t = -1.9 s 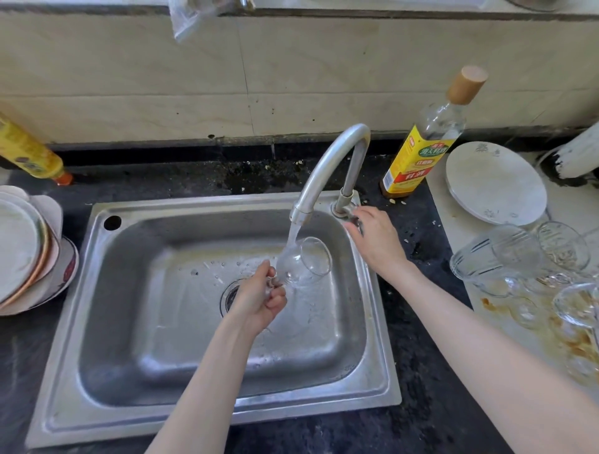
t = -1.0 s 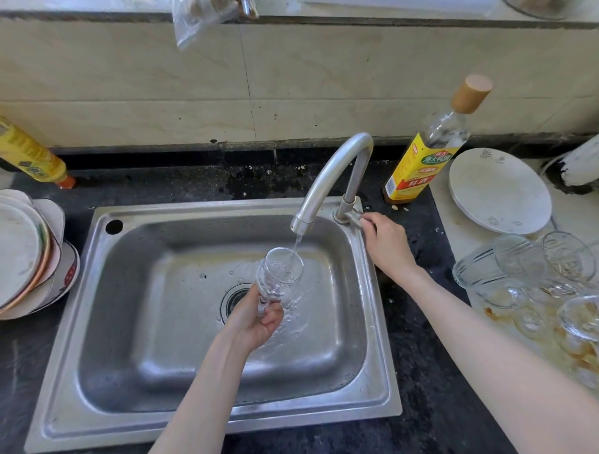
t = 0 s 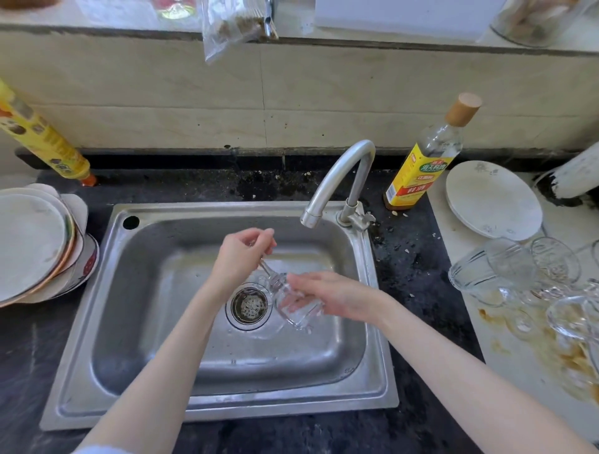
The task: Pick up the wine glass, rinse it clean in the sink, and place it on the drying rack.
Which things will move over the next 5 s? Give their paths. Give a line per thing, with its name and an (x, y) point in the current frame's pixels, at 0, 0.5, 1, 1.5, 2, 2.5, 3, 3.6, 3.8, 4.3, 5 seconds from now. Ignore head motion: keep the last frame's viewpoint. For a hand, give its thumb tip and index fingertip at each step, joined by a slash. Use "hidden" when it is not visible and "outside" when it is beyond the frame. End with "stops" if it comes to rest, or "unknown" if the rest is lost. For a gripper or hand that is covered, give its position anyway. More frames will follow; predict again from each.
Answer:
clear stemmed wine glass: (290, 297) (276, 290) (295, 304) outside hidden hidden hidden hidden hidden hidden hidden
left hand: (271, 229)/(276, 247) (280, 242)/(274, 247) (293, 270)/(289, 272) outside/(560, 393) unknown
right hand: (282, 280)/(280, 295) (262, 318)/(266, 275) (283, 322)/(295, 279) (447, 437)/(475, 386) unknown

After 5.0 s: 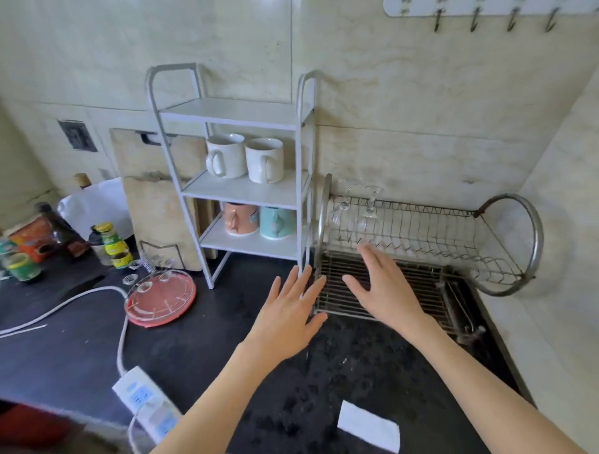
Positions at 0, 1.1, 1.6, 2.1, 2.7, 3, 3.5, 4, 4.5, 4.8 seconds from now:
left hand: (326, 308)/(325, 268) outside outside outside outside outside outside outside outside outside
right hand: (343, 271)/(358, 238) outside outside outside outside outside outside outside outside outside

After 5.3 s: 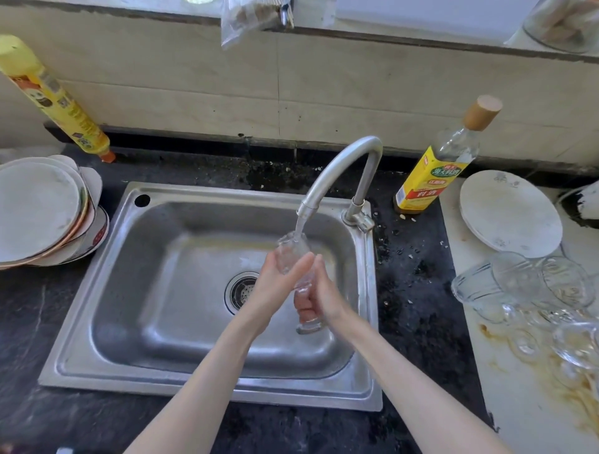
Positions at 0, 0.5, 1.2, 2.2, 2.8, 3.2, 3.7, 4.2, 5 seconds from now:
clear stemmed wine glass: (299, 275) (301, 268) (293, 265) (296, 267) (306, 247) (301, 254) (302, 264) (304, 260) (305, 258)
left hand: (311, 255)/(298, 249) (308, 242)/(296, 232) (271, 217)/(290, 235) (278, 214)/(284, 233) (297, 249)/(300, 241) (283, 269)/(309, 265) (284, 281)/(297, 278) (292, 273)/(289, 261) (294, 274)/(291, 263)
right hand: (316, 250)/(278, 280) (315, 239)/(285, 269) (309, 233)/(291, 274) (303, 231)/(270, 249) (321, 216)/(285, 238) (304, 215)/(278, 256) (304, 223)/(287, 257) (303, 228)/(279, 254) (306, 226)/(285, 259)

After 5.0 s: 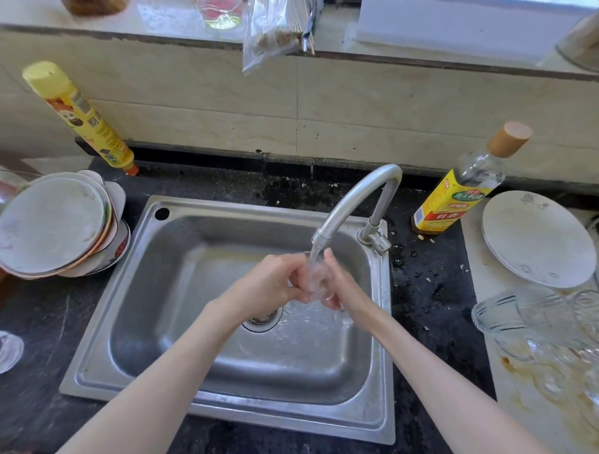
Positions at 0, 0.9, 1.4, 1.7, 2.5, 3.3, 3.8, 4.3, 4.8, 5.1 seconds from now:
clear stemmed wine glass: (318, 282) (322, 289) (328, 292) (319, 290) (289, 281) (314, 271) (311, 282) (312, 272) (293, 292) (302, 308)
left hand: (307, 298)/(304, 289) (320, 285)/(308, 282) (311, 298)/(307, 287) (322, 267)/(311, 269) (269, 259)/(287, 278) (341, 288)/(317, 247) (333, 293)/(311, 256) (333, 282)/(313, 247) (286, 278)/(282, 279) (289, 296)/(296, 303)
right hand: (321, 249)/(298, 282) (326, 264)/(304, 289) (331, 260)/(309, 294) (333, 253)/(309, 304) (308, 259)/(293, 270) (334, 282)/(333, 272) (375, 252)/(384, 238) (390, 235)/(392, 234) (344, 314)/(335, 323) (323, 296)/(316, 303)

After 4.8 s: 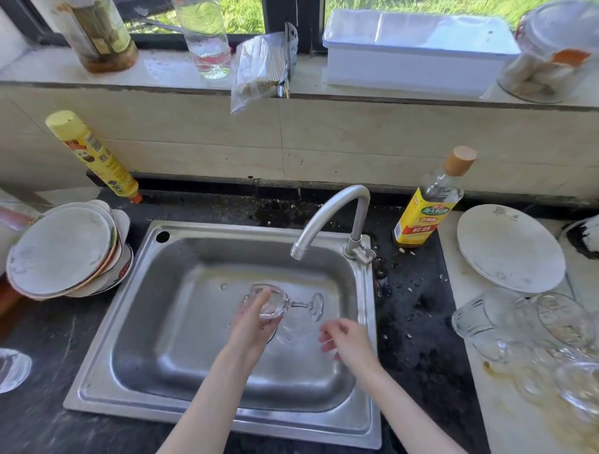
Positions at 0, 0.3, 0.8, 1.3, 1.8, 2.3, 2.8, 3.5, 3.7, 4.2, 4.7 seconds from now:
clear stemmed wine glass: (281, 303) (288, 320) (287, 319) (301, 328) outside hidden hidden hidden hidden hidden hidden
left hand: (273, 291)/(271, 292) (277, 307)/(283, 314) (295, 336)/(280, 303) (269, 343)/(273, 277) outside/(297, 384) unknown
right hand: (328, 323)/(319, 331) (308, 306)/(302, 313) (300, 288)/(294, 292) (311, 294)/(309, 286) outside/(371, 447) unknown

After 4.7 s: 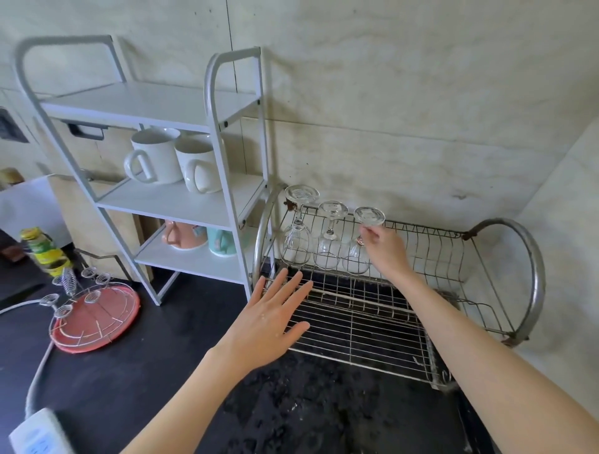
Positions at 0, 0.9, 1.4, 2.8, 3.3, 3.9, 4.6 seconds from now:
clear stemmed wine glass: (361, 242) (307, 362) hidden hidden hidden hidden hidden
left hand: (308, 321)/(313, 273) outside outside outside outside outside outside
right hand: (361, 229)/(358, 230) outside outside outside outside outside outside

